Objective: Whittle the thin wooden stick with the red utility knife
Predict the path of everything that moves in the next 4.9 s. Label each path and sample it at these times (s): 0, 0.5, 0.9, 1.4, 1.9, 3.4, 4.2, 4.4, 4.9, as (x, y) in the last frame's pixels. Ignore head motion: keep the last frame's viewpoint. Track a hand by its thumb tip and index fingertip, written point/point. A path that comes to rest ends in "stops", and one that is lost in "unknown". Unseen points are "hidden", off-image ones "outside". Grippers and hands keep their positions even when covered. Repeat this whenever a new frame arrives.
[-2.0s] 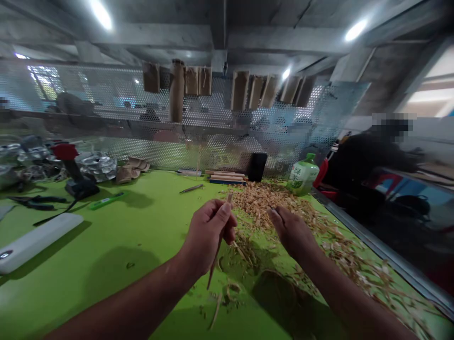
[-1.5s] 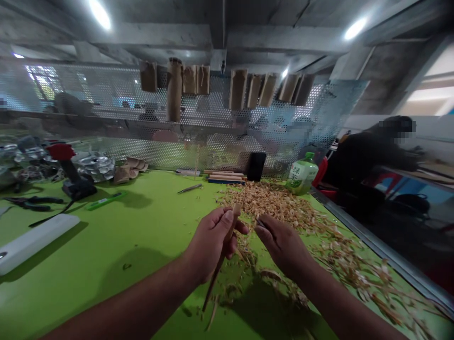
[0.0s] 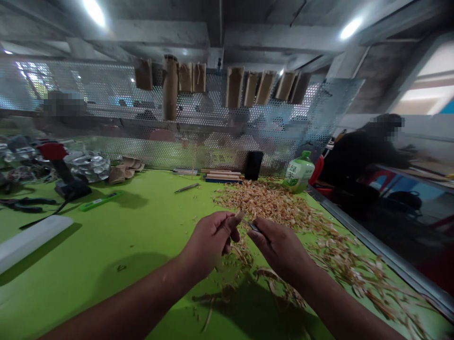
thin wooden stick: (231, 227) (230, 225) (230, 227) (203, 242) (215, 253) (230, 226) stops
red utility knife: (255, 229) (253, 230) (254, 230) (266, 213) (264, 215) (257, 232) stops
left hand: (244, 215)/(239, 236) (235, 229)/(234, 238) (242, 230)/(234, 240) (222, 207)/(223, 211) (233, 212)/(241, 217) (245, 227)/(242, 234) (245, 229)/(243, 242) (245, 229)/(243, 242) (244, 226)/(248, 236)
right hand: (249, 231)/(260, 242) (246, 229)/(256, 242) (247, 229)/(256, 238) (258, 212)/(265, 226) (259, 215)/(266, 229) (248, 234)/(260, 245) (246, 235)/(261, 244) (246, 234)/(261, 244) (246, 233)/(258, 240)

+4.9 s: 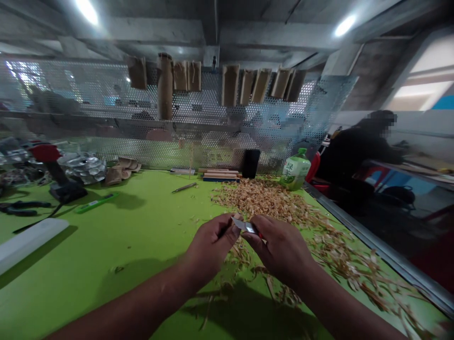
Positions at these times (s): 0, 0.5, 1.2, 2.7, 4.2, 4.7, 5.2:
thin wooden stick: (226, 228) (229, 226) (229, 228) (224, 225) (220, 220) (208, 249) (211, 245)
left hand: (241, 225)/(245, 234) (239, 225)/(236, 236) (239, 225)/(237, 239) (236, 223)/(238, 230) (232, 219)/(231, 227) (216, 199)/(226, 197) (219, 202)/(229, 202)
right hand: (243, 232)/(256, 238) (242, 230)/(256, 242) (241, 229)/(252, 240) (241, 232)/(253, 240) (249, 214)/(250, 210) (250, 223)/(248, 217) (248, 220)/(248, 216)

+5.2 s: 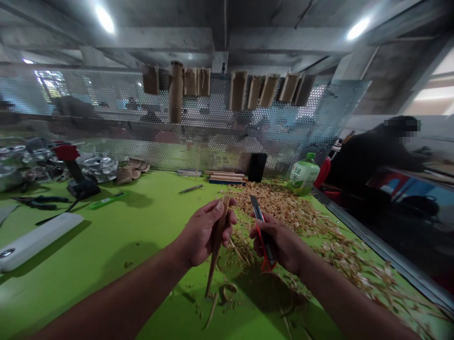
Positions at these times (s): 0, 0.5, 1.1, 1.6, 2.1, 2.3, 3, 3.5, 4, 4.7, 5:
thin wooden stick: (216, 246) (215, 244) (213, 248) (212, 245) (220, 218) (220, 216) (223, 218) stops
red utility knife: (262, 233) (258, 223) (262, 221) (264, 220) (259, 226) (258, 226) (260, 228) (266, 227) (261, 232) (259, 239) (268, 231)
left hand: (225, 204)/(235, 204) (230, 206)/(236, 207) (233, 211)/(239, 214) (229, 207)/(237, 208) (235, 211)/(233, 218) (234, 211)/(235, 216) (236, 217)/(236, 223) (239, 222)/(235, 229) (241, 224)/(237, 229) (240, 223)/(238, 228) (238, 219)/(237, 227)
right hand: (254, 224)/(253, 219) (250, 226)/(252, 216) (253, 220)/(255, 221) (257, 220)/(259, 220) (253, 232)/(249, 222) (253, 233)/(249, 219) (256, 221)/(256, 229) (265, 212)/(264, 228) (255, 228)/(252, 224) (258, 255)/(245, 210) (266, 219)/(252, 220)

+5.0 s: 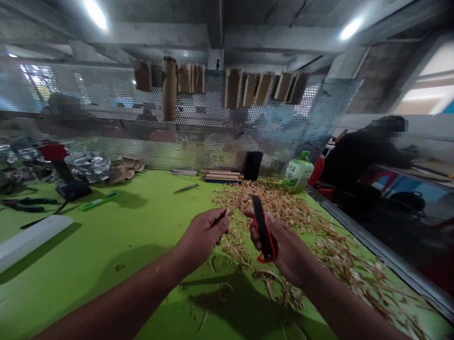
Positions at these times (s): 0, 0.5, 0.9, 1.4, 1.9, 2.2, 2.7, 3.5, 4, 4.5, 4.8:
thin wooden stick: (219, 220) (223, 222) (224, 224) (226, 226) (224, 227) (225, 228) (222, 228) (226, 225) (227, 226) stops
red utility knife: (262, 230) (251, 230) (247, 231) (247, 232) (248, 233) (248, 234) (261, 227) (248, 233) (248, 234) (250, 236) (251, 236)
left hand: (232, 218)/(232, 227) (235, 220)/(234, 232) (236, 223)/(237, 232) (239, 230)/(237, 219) (240, 229)/(235, 234) (240, 229)/(235, 237) (239, 225)/(229, 240) (238, 223)/(243, 230) (243, 228)/(244, 230) (244, 232)/(234, 243) (245, 231)/(233, 245)
right hand: (261, 218)/(247, 219) (246, 236)/(240, 229) (243, 238)/(238, 234) (241, 239)/(246, 248) (243, 240)/(246, 245) (244, 240)/(246, 243) (253, 231)/(253, 227) (244, 240)/(245, 250) (243, 240)/(246, 252) (244, 242)/(243, 240) (246, 242)/(242, 232)

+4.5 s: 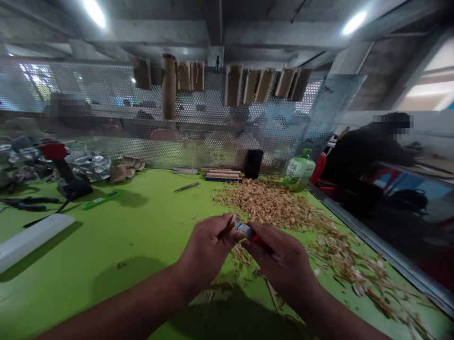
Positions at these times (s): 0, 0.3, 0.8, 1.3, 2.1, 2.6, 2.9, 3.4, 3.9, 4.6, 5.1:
red utility knife: (251, 234) (252, 234) (249, 232) (250, 233) (251, 236) (252, 234) (276, 219) (248, 234) stops
left hand: (245, 230)/(234, 241) (246, 229)/(234, 243) (237, 220)/(240, 211) (239, 224)/(245, 217) (246, 236)/(234, 238) (245, 229)/(232, 242) (238, 219)/(227, 234) (241, 222)/(242, 231) (241, 223)/(242, 228) (246, 238)/(231, 236) (243, 231)/(228, 239)
right hand: (244, 240)/(243, 238) (246, 240)/(243, 230) (245, 238)/(248, 247) (247, 240)/(253, 252) (245, 243)/(252, 249) (245, 241)/(243, 234) (262, 222)/(262, 226) (245, 240)/(250, 252) (245, 240)/(251, 252) (242, 244)/(250, 256) (242, 241)/(242, 240)

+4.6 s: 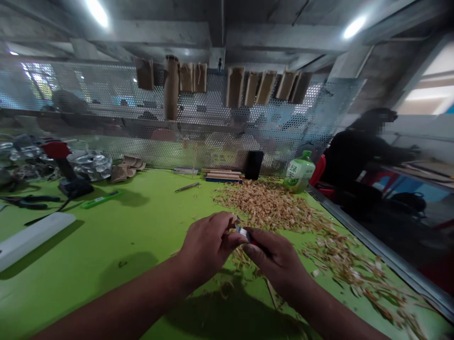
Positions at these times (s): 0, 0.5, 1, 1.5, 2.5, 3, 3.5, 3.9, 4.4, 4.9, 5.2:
thin wooden stick: (230, 227) (231, 226) (227, 218) (232, 222) (233, 224) (230, 228) (231, 228) (227, 228) (233, 220) (234, 223) (234, 223)
red utility knife: (248, 236) (250, 235) (258, 224) (250, 235) (250, 235) (247, 236) (249, 235) (255, 232) (252, 236) stops
left hand: (247, 238)/(231, 236) (244, 231)/(228, 239) (237, 219)/(235, 225) (241, 224)/(237, 235) (243, 225)/(242, 233) (247, 238)/(235, 234) (247, 236)/(233, 237) (242, 228)/(228, 240) (240, 224)/(244, 221) (243, 227)/(245, 227) (243, 227)/(245, 230)
right hand: (243, 244)/(250, 256) (242, 241)/(243, 240) (254, 230)/(255, 237) (247, 241)/(252, 253) (247, 241)/(254, 254) (242, 244)/(249, 256) (243, 244)/(247, 248) (251, 236)/(249, 231) (248, 240)/(255, 255) (248, 243)/(255, 258) (248, 244)/(255, 257)

